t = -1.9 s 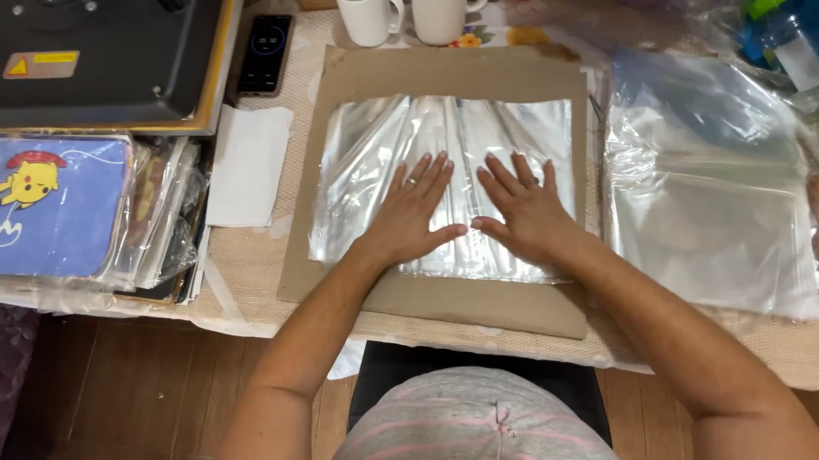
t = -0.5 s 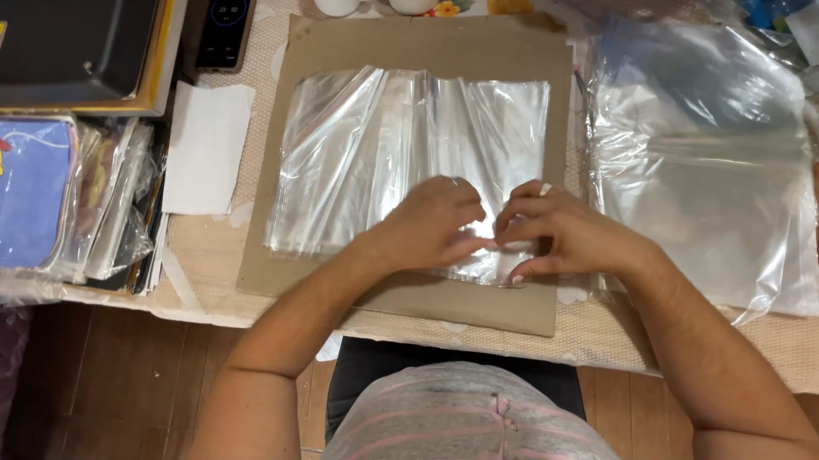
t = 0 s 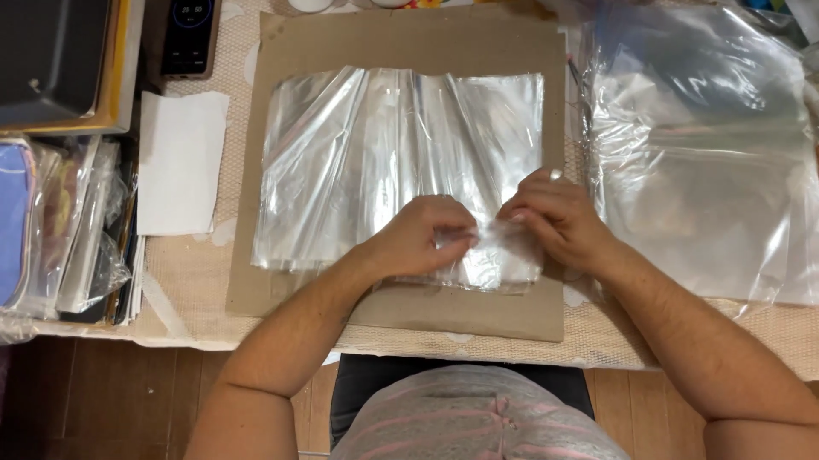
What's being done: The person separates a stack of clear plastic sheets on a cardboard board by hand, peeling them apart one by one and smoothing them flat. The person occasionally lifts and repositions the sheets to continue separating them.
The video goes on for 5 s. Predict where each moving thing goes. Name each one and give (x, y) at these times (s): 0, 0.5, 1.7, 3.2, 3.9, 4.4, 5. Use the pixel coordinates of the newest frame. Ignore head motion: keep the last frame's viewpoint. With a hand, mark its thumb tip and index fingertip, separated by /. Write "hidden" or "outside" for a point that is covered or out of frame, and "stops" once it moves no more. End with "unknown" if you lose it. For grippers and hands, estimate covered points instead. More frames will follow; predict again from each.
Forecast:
left hand: (472, 243)/(476, 242) (475, 228)/(459, 225) (450, 202)/(459, 174) (479, 254)/(480, 236) (388, 205)/(388, 203) (486, 240)/(483, 250) (482, 242)/(484, 232)
right hand: (510, 215)/(500, 219) (514, 228)/(529, 188) (502, 259)/(485, 246) (516, 221)/(505, 208) (502, 283)/(485, 241) (513, 237)/(507, 231) (512, 217)/(508, 208)

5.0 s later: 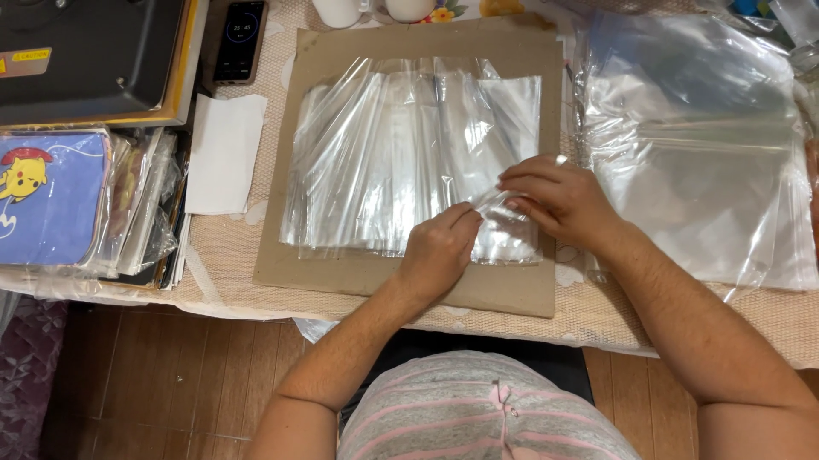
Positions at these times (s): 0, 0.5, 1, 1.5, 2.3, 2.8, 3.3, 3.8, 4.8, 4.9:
stack of clear plastic sheets: (415, 161) (413, 163) (411, 168) (416, 167) (417, 171) (431, 168) (430, 168) (423, 168) (413, 164) (412, 166)
left hand: (479, 222)/(481, 214) (477, 224)/(483, 219) (426, 158)/(427, 132) (430, 162)/(419, 107) (351, 134)/(290, 121) (352, 164)/(318, 131) (346, 155)/(323, 122) (323, 138)/(308, 119) (313, 130)/(303, 113) (313, 132)/(304, 115)
right hand: (505, 199)/(501, 191) (520, 181)/(489, 188) (514, 150)/(512, 127) (420, 145)/(426, 113) (455, 141)/(485, 103) (454, 147)/(475, 108) (453, 145)/(477, 107) (450, 146)/(476, 106) (393, 238)/(402, 191) (398, 241)/(407, 192)

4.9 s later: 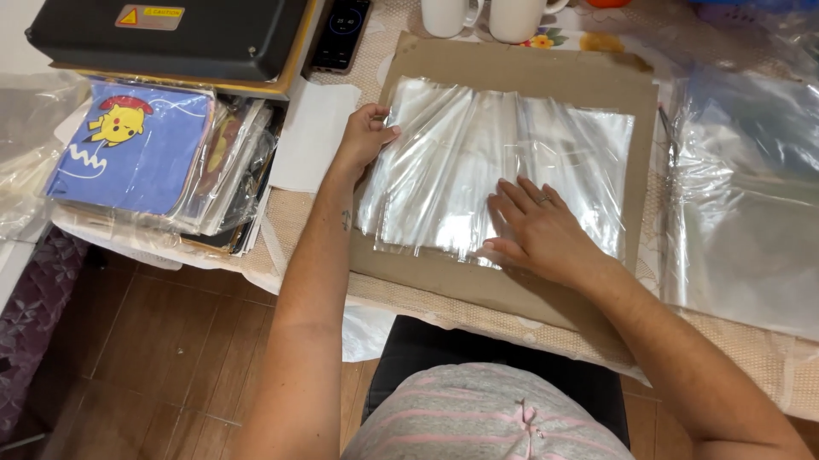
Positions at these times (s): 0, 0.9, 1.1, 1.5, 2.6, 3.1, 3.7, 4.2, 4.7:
left hand: (399, 129)/(391, 112) (455, 130)/(451, 97) (549, 163)/(551, 137) (570, 185)/(566, 141) (571, 186)/(547, 124) (572, 186)/(547, 130) (571, 184)/(551, 130) (529, 122)/(534, 134) (523, 120)/(525, 123)
right hand: (482, 245)/(491, 200) (589, 187)/(591, 160) (599, 141)/(605, 116) (586, 138)/(601, 114) (571, 120)/(574, 100) (588, 105)/(592, 104) (603, 119)/(602, 114) (567, 140)/(567, 134) (552, 167)/(546, 146)

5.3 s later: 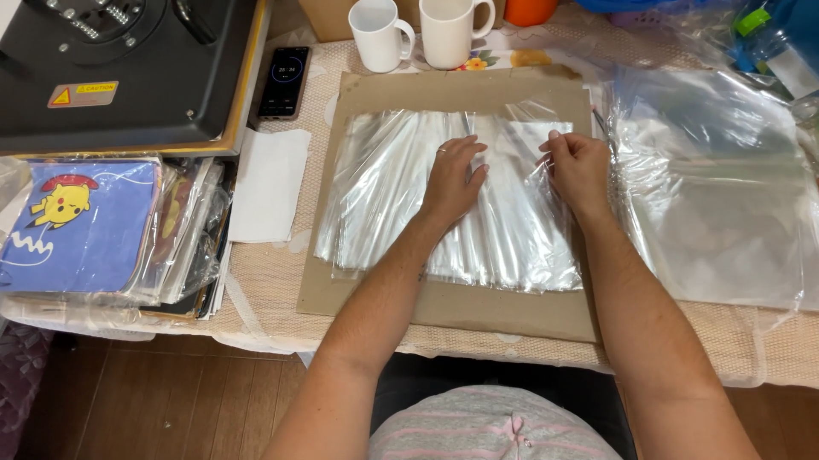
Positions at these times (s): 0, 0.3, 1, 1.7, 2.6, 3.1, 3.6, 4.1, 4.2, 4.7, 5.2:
left hand: (483, 164)/(485, 148) (482, 169)/(489, 158) (520, 206)/(495, 153) (524, 215)/(485, 166) (523, 218)/(506, 156) (523, 217)/(492, 143) (523, 212)/(490, 146) (420, 184)/(382, 153) (410, 186)/(377, 155) (366, 186)/(355, 161) (476, 258)/(483, 236)
right hand: (552, 134)/(541, 148) (551, 138)/(543, 142) (546, 144)/(546, 142) (519, 170)/(517, 131) (543, 146)/(550, 129) (516, 184)/(496, 166) (510, 155)/(515, 130) (509, 158)/(516, 127) (508, 159)/(517, 126) (510, 157)/(522, 125) (548, 240)/(536, 224)

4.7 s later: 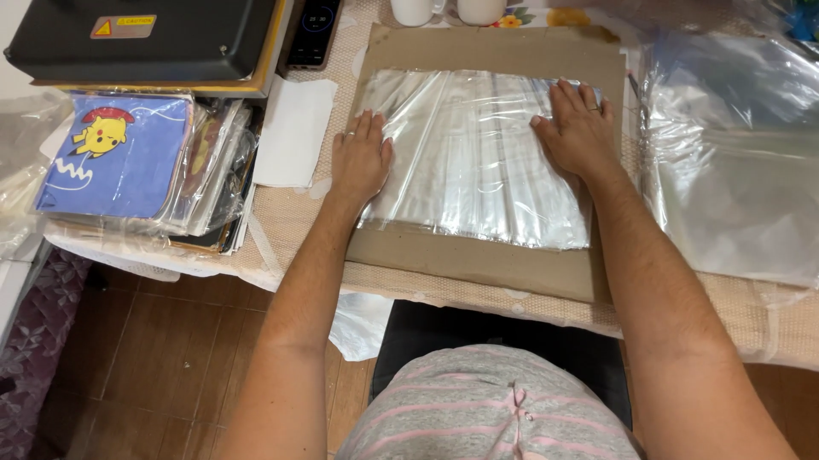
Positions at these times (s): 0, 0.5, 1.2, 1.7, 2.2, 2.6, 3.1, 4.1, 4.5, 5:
left hand: (388, 139)/(379, 114) (492, 214)/(500, 193) (517, 250)/(520, 220) (504, 232)/(507, 224) (500, 209)/(500, 212) (479, 196)/(484, 154) (527, 236)/(527, 212) (505, 212)/(544, 190) (526, 225)/(529, 208) (473, 161)/(475, 162)
right hand: (536, 117)/(552, 85) (566, 200)/(556, 182) (554, 229)/(550, 223) (567, 205)/(560, 205) (557, 217)/(552, 183) (554, 250)/(546, 224) (557, 213)/(549, 209) (551, 227)/(548, 223) (559, 204)/(552, 204) (554, 223)/(550, 202)

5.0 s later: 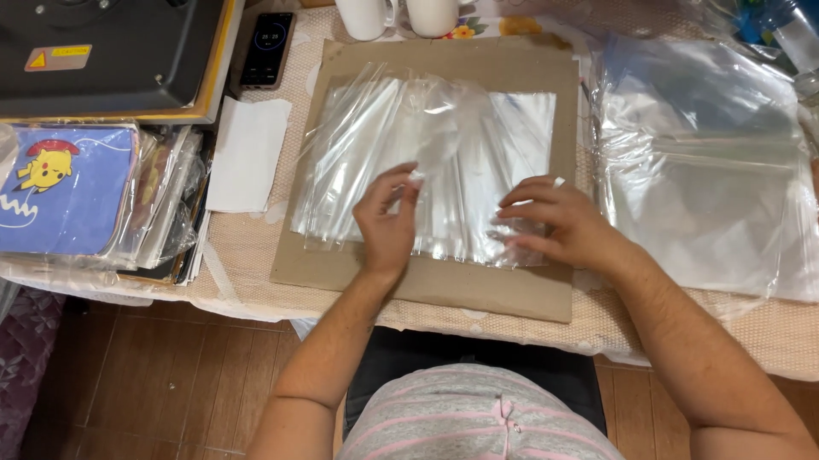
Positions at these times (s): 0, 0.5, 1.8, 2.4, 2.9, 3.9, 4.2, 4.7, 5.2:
left hand: (419, 180)/(421, 181) (452, 208)/(494, 202) (472, 219)/(473, 214) (475, 224)/(480, 219) (444, 198)/(451, 171) (478, 230)/(479, 222) (470, 222)/(471, 218) (473, 224)/(467, 223) (469, 216)/(473, 211)
right hand: (505, 240)/(500, 218) (504, 250)/(500, 238) (515, 213)/(524, 183) (513, 212)/(516, 186) (508, 227)/(507, 210) (523, 198)/(518, 195) (518, 208)/(522, 179) (518, 208)/(523, 204) (524, 198)/(524, 199)

